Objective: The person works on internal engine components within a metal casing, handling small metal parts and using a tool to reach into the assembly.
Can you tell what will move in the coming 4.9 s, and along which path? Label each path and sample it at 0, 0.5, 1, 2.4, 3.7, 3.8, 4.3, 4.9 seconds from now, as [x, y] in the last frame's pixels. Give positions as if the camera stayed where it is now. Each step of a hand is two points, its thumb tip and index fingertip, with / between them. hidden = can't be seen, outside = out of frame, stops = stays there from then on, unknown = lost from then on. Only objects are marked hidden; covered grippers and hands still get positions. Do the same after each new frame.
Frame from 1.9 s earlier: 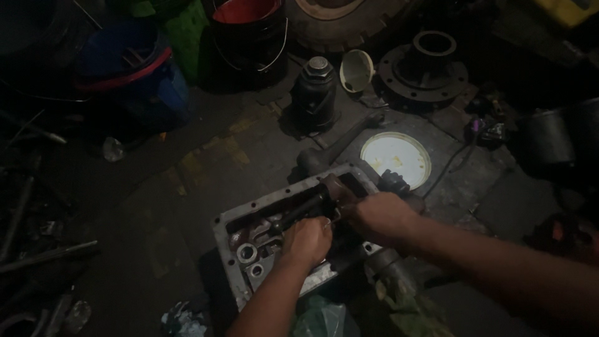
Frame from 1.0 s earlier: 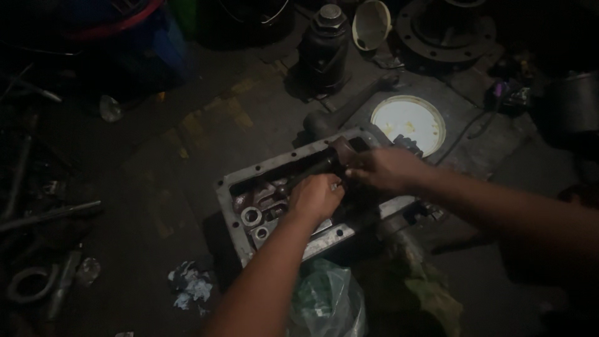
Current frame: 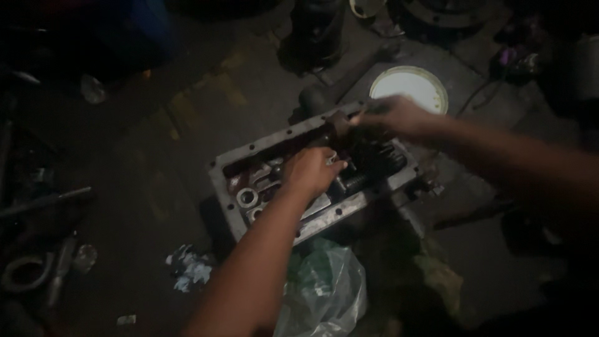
dark metal lever arm: [343, 127] [349, 119] [344, 124] [344, 124] [347, 126] [343, 122] [356, 125] [352, 127]
green-handled tool: [333, 160] hidden hidden hidden hidden hidden [334, 136] [326, 144]
left hand: [344, 165]/[333, 153] [338, 166]/[333, 157] [326, 174]/[324, 167] [329, 173]/[322, 171] [346, 185]/[324, 177] [339, 176]/[323, 175] [336, 162]/[325, 175] [333, 161]/[330, 170]
right hand: [355, 118]/[363, 121] [333, 116]/[347, 117] [342, 136]/[348, 132] [338, 149]/[351, 140] [335, 127]/[338, 130] [328, 124]/[342, 127] [344, 142]/[344, 135] [336, 139]/[336, 124]

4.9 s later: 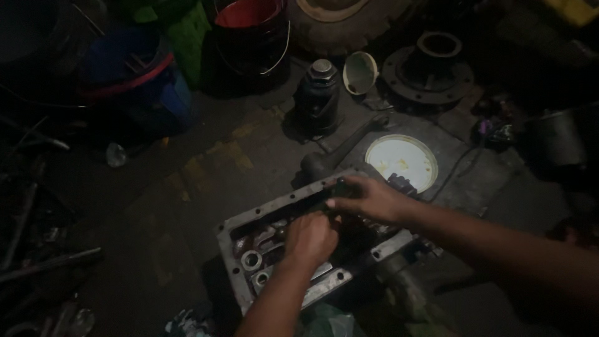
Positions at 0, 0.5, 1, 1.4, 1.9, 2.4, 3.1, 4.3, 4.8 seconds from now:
ball-ended metal rod: [309, 211] [309, 211] [309, 211] [309, 211] [309, 211] [312, 206] [319, 214] [295, 193] [295, 201]
dark metal lever arm: [346, 193] [356, 187] [350, 188] [352, 189] [349, 187] [347, 187] [351, 190] [345, 175] [343, 166]
left hand: [332, 222]/[329, 230] [292, 214]/[282, 207] [287, 269]/[288, 256] [259, 242]/[256, 236] [288, 232]/[275, 236] [297, 225]/[293, 220] [299, 223]/[285, 214] [287, 183]/[286, 188] [310, 198]/[305, 192]
right hand: [333, 204]/[332, 190] [356, 167]/[360, 172] [350, 184]/[355, 185] [350, 194]/[354, 190] [347, 196]/[350, 191] [346, 196]/[347, 192] [339, 190]/[349, 178] [331, 169]/[346, 154] [331, 156]/[347, 143]

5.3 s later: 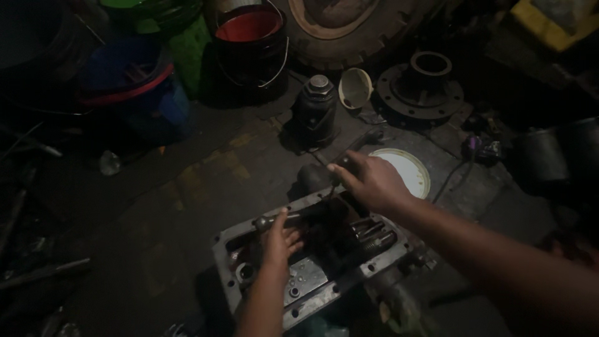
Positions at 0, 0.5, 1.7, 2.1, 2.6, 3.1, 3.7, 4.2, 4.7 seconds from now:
dark metal lever arm: [343, 178] [319, 199] [321, 203] [312, 202] [316, 199] [328, 185] [325, 209] [322, 206] [326, 193]
left hand: [289, 212]/[288, 223] [290, 212]/[285, 218] [296, 214]/[285, 224] [291, 223]/[277, 226] [289, 215]/[286, 218] [296, 212]/[283, 219] [298, 213]/[293, 228] [297, 212]/[288, 227] [299, 221]/[278, 235]
right hand: [333, 174]/[343, 165] [309, 204]/[316, 192] [318, 205]/[320, 191] [310, 203]/[309, 189] [308, 203]/[310, 180] [318, 185]/[323, 165] [326, 221]/[325, 212] [317, 211]/[319, 202] [321, 197]/[324, 182]

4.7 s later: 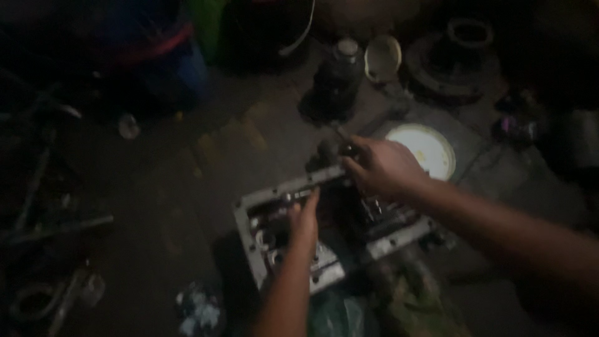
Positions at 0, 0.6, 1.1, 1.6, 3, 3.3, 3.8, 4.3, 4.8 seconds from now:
dark metal lever arm: [351, 163] [329, 168] [348, 174] [350, 157] [338, 171] [317, 182] [311, 188] [324, 183] [338, 179]
left hand: [317, 192]/[294, 205] [311, 196]/[296, 200] [317, 191]/[305, 199] [318, 196]/[302, 206] [308, 191]/[308, 202] [308, 189]/[319, 195] [306, 191]/[314, 196] [307, 199]/[312, 198] [306, 199]/[304, 193]
right hand: [345, 167]/[349, 151] [331, 179]/[329, 163] [348, 172]/[345, 161] [342, 159]/[343, 143] [333, 174]/[331, 163] [316, 196]/[317, 179] [321, 204]/[315, 184] [310, 205]/[311, 188] [312, 205]/[318, 189]

